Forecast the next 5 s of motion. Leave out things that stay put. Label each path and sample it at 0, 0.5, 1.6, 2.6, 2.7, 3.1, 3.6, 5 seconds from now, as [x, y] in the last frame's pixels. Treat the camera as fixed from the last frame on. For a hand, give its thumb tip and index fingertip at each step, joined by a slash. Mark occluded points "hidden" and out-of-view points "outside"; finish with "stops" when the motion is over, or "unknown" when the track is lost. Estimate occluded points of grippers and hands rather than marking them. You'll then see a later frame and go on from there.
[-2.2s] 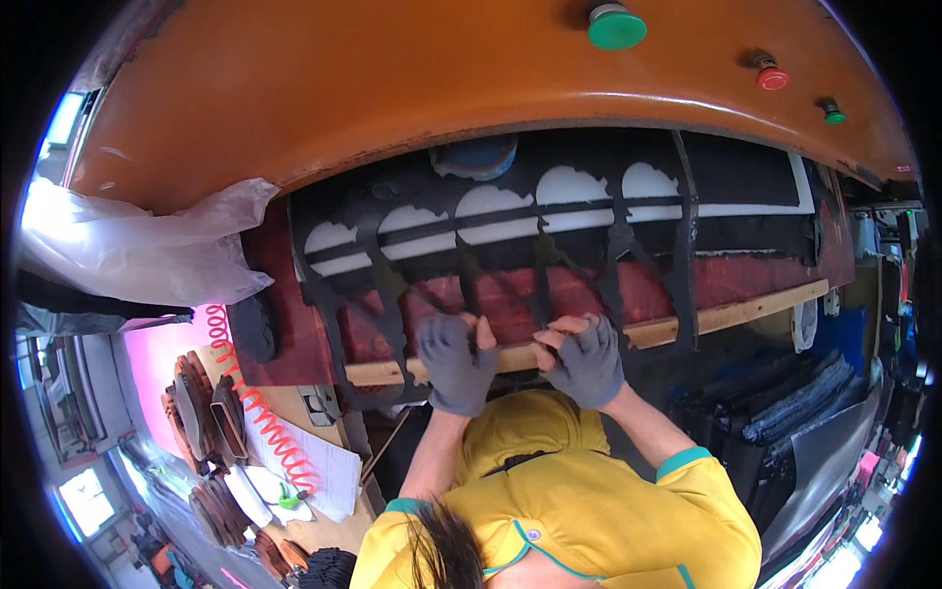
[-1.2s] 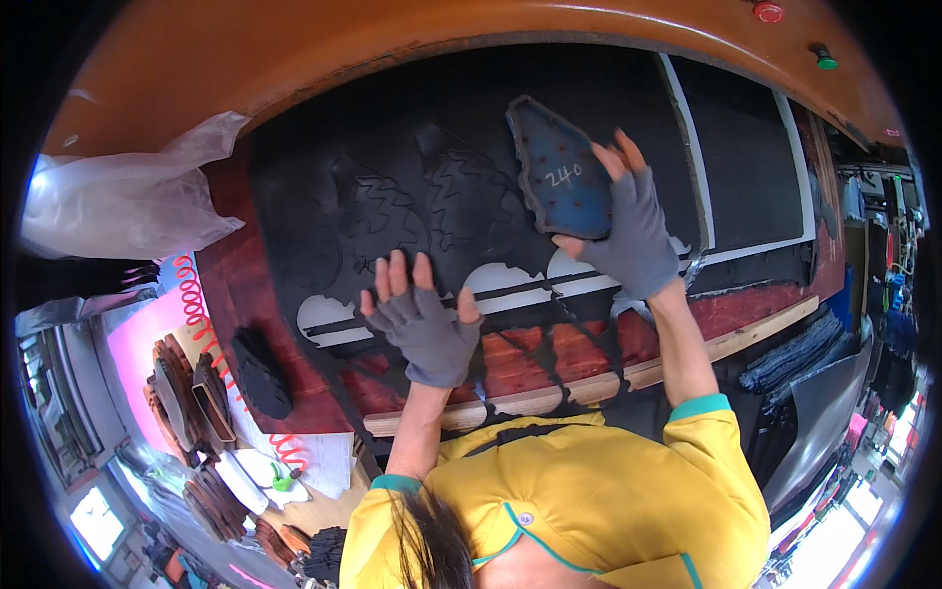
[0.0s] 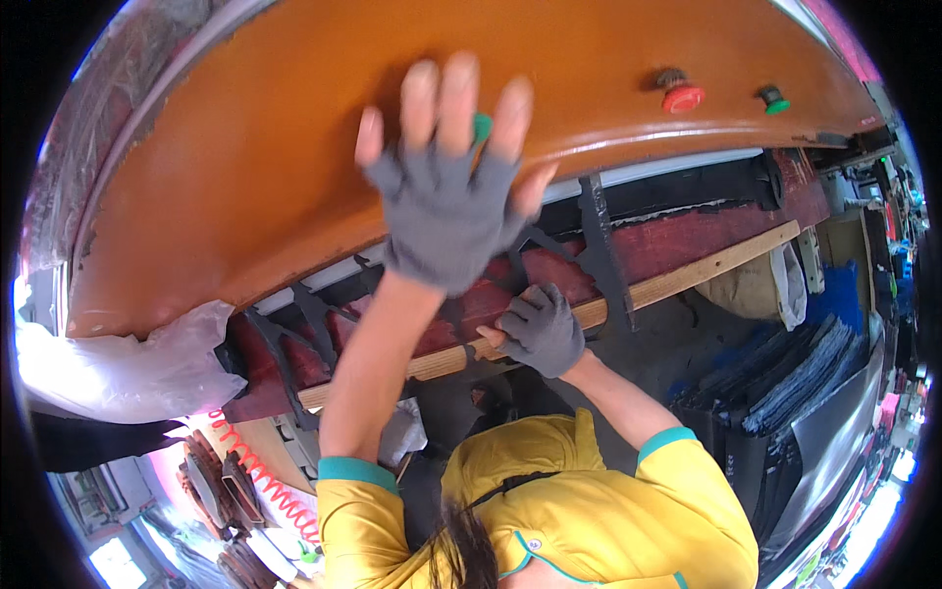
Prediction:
blue metal cutting die marked 240: hidden hidden [471, 288] [563, 282] [557, 267] [541, 222] stops
red sliding board with wooden handle: [545, 275] [480, 280] [528, 444] [528, 444] [528, 444] [550, 371] [527, 279] [482, 422]
left hand: [536, 172]/[498, 101] [457, 335]/[444, 325] [492, 376]/[452, 345] [474, 399]/[451, 365] [467, 385]/[444, 350] [458, 308]/[404, 270] [494, 236]/[443, 191] [531, 445]/[505, 420]
right hand: [497, 336]/[514, 329] [489, 325]/[504, 318] [488, 332]/[476, 257] [580, 342]/[602, 305] [573, 324]/[597, 285] [561, 279]/[584, 245] [515, 318]/[538, 314] [569, 309]/[602, 249]

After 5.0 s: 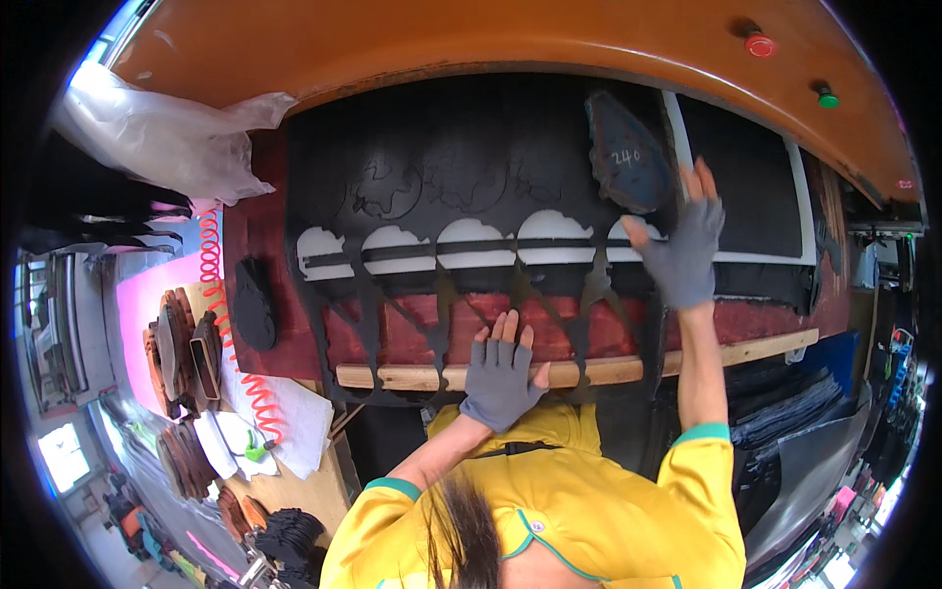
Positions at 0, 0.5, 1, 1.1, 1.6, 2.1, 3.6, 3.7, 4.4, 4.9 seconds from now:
blue metal cutting die marked 240: [627, 155] [619, 224] [664, 269] [667, 250] [556, 170] [558, 184] [583, 197] stops
red sliding board with wooden handle: [508, 318] [492, 385] stops
large black sheet with cutouts: [493, 177] [478, 226] [491, 250] [491, 252] [480, 252] [477, 246] [457, 273] [456, 273] [493, 221] [503, 200]
black cut sole pieces: hidden hidden hidden hidden hidden hidden [445, 130] [475, 97] hidden hidden
black cut sole pieces: hidden hidden hidden hidden hidden hidden [484, 291] [484, 291] [473, 270] [559, 273]
left hand: [544, 365]/[528, 328] [510, 410]/[508, 374] [502, 459]/[505, 425] [502, 460]/[505, 427] [500, 437]/[499, 414] [337, 353]/[333, 339] [373, 368]/[356, 346] [373, 377]/[355, 358] [493, 351]/[500, 320] [539, 342]/[561, 348]
right hand: [627, 222]/[674, 171] [617, 283]/[625, 196] [689, 321]/[666, 219] [686, 307]/[664, 201] [562, 218]/[551, 134] [539, 226]/[543, 145] [489, 102]/[484, 115] [516, 94]/[512, 102] [499, 296]/[486, 259] [580, 334]/[570, 290]

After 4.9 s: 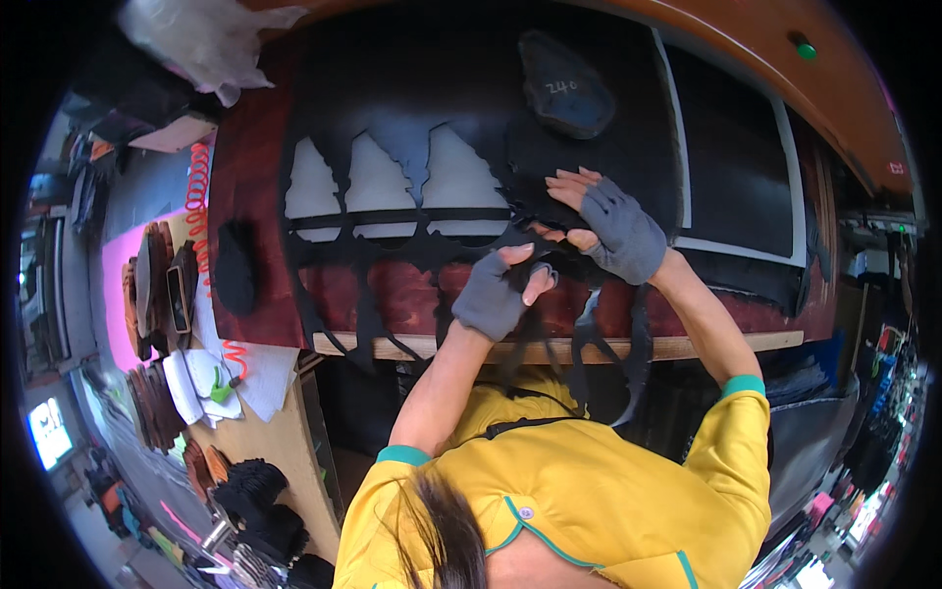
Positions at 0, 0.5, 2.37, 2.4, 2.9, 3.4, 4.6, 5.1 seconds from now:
blue metal cutting die marked 240: [565, 87] [565, 87] [544, 64] [547, 64] [574, 66] [592, 106] [357, 110] [352, 60]
red sliding board with wooden handle: [559, 305] [559, 305] [559, 305] [559, 305] [559, 305] [559, 305] [559, 305] [407, 202]
large black sheet with cutouts: [493, 133] [458, 132] [458, 132] [458, 132] [458, 132] [513, 137] [467, 84] [467, 84]
stack of black cut sole pieces: [237, 267] [237, 267] [244, 280] [241, 279] [237, 277] [246, 155] stops
black cut sole pieces: [545, 174] [746, 88] hidden hidden hidden hidden hidden hidden
left hand: [522, 247]/[544, 257] [493, 306]/[478, 275] [225, 305]/[211, 298] [214, 307]/[200, 300] [263, 233]/[238, 213] [339, 210]/[327, 174] [337, 195]/[325, 165] [334, 127]/[326, 103]
right hand: [565, 238]/[556, 195] [700, 107]/[704, 93] [530, 122]/[545, 75] [535, 103]/[556, 59] [561, 91]/[599, 47] [581, 140]/[614, 73] [379, 178]/[378, 134] [363, 109]/[371, 62]

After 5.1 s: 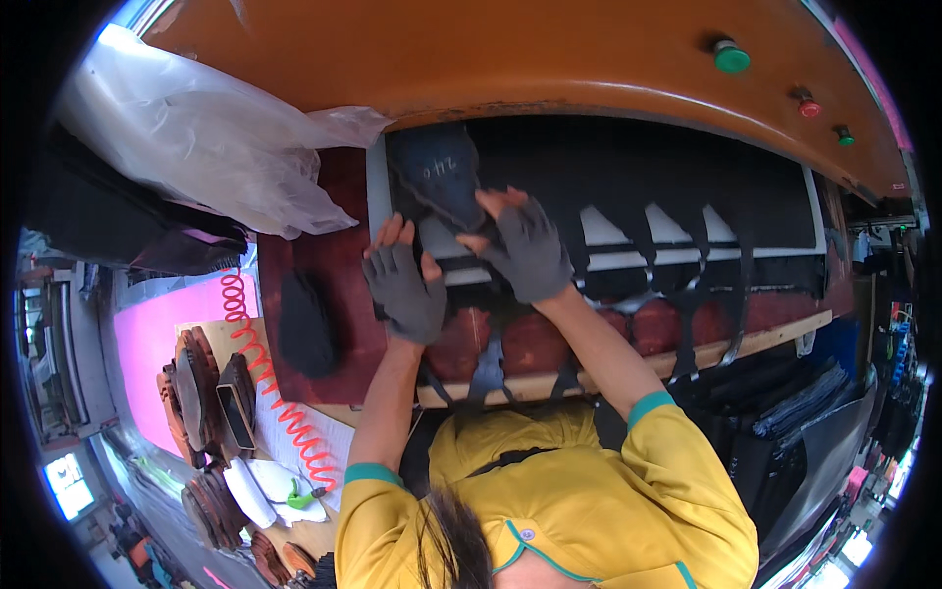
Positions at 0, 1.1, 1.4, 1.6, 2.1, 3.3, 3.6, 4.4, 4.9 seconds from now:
blue metal cutting die marked 240: [439, 169] hidden hidden [459, 138] [459, 138] [548, 247] [530, 180] hidden hidden
red sliding board with wooden handle: [537, 346] [539, 257] [559, 271] [547, 283] [547, 405] [547, 405] [571, 375] [599, 220] [595, 228]
left hand: [427, 252]/[409, 220] [544, 297]/[532, 283] [535, 314]/[529, 285] [517, 376]/[524, 346] [478, 277]/[425, 243] [497, 303]/[491, 291] [482, 235]/[477, 228] [552, 264]/[538, 265] [549, 262]/[536, 263]
right hand: [465, 236]/[481, 187] [586, 297]/[592, 285] [588, 288]/[602, 285] [589, 302]/[601, 299] [499, 294]/[527, 227] [545, 307]/[578, 252] [528, 236]/[571, 172] [613, 248]/[635, 206] [591, 263]/[602, 260]

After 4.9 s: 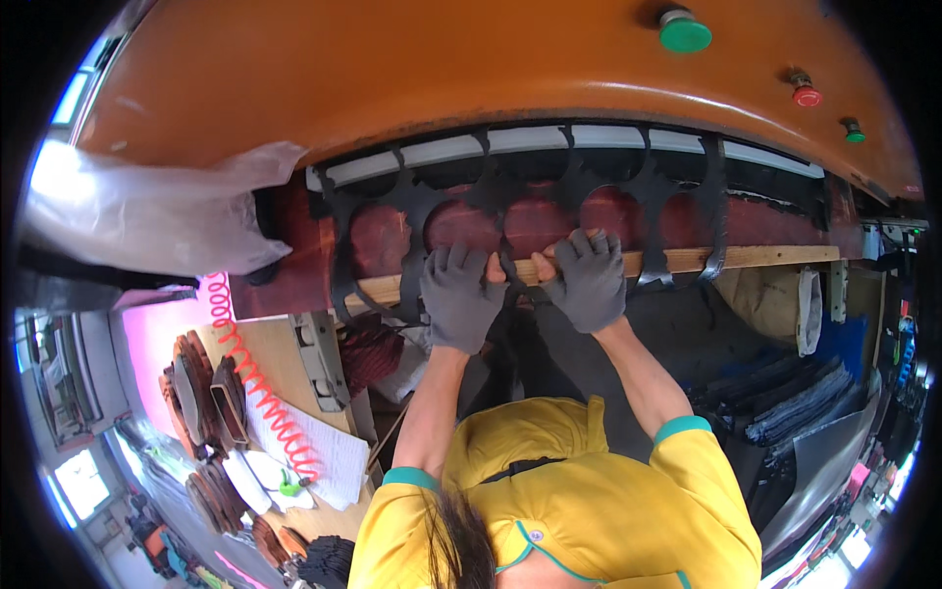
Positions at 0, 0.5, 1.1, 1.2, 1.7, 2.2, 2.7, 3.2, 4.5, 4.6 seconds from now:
blue metal cutting die marked 240: hidden [448, 157] [537, 237] [564, 230] [558, 222] [555, 138] hidden hidden [629, 227] [629, 226]
red sliding board with wooden handle: [533, 227] [541, 415] [541, 415] [541, 415] [541, 415] [555, 308] [539, 237] [537, 244] [604, 408] [604, 408]
left hand: [494, 263]/[481, 264] [474, 284]/[450, 269] [474, 330]/[431, 306] [470, 334]/[431, 308] [516, 323]/[491, 287] [498, 256]/[467, 226] [530, 277]/[508, 265] [523, 279]/[507, 279] [555, 329]/[531, 300] [563, 329]/[540, 299]
right hand: [543, 261]/[557, 258] [514, 302]/[528, 273] [540, 295]/[548, 158] [549, 290]/[574, 164] [550, 283]/[586, 243] [559, 92]/[711, 40] [571, 269]/[587, 227] [567, 267]/[582, 258] [624, 277]/[667, 197] [622, 280]/[667, 208]

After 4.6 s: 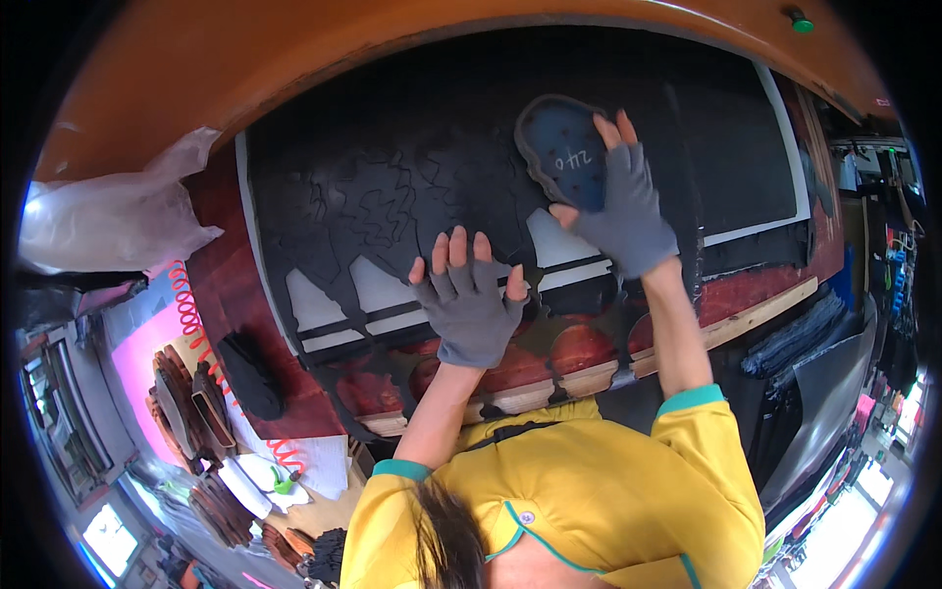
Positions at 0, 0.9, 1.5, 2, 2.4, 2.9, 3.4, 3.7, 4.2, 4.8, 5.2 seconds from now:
blue metal cutting die marked 240: [565, 153] hidden hidden [527, 42] [527, 42] [555, 132] [627, 140] [630, 118] [633, 74] hidden hidden
red sliding board with wooden handle: [567, 348] [539, 200] [527, 147] [529, 152] [602, 297] [602, 297] [602, 297] [602, 297] [709, 231] [574, 163] [552, 168]
left hand: [509, 269]/[478, 240] [583, 24]/outside [480, 205]/[460, 183] [481, 208]/[467, 219] [506, 228]/[491, 214] [513, 232]/[486, 193] [504, 234]/[475, 196] [506, 206]/[473, 171] [522, 122]/[484, 78] [513, 130]/[480, 82] [467, 220]/[450, 222]
right hand: [566, 209]/[598, 124] [542, 215]/[558, 195] [514, 193]/[536, 195] [515, 197]/[530, 195] [552, 216]/[574, 193] [567, 190]/[573, 87] [629, 193]/[651, 112] [629, 182]/[665, 142] [622, 140]/[681, 108] [574, 182]/[584, 173] [566, 166]/[583, 163]

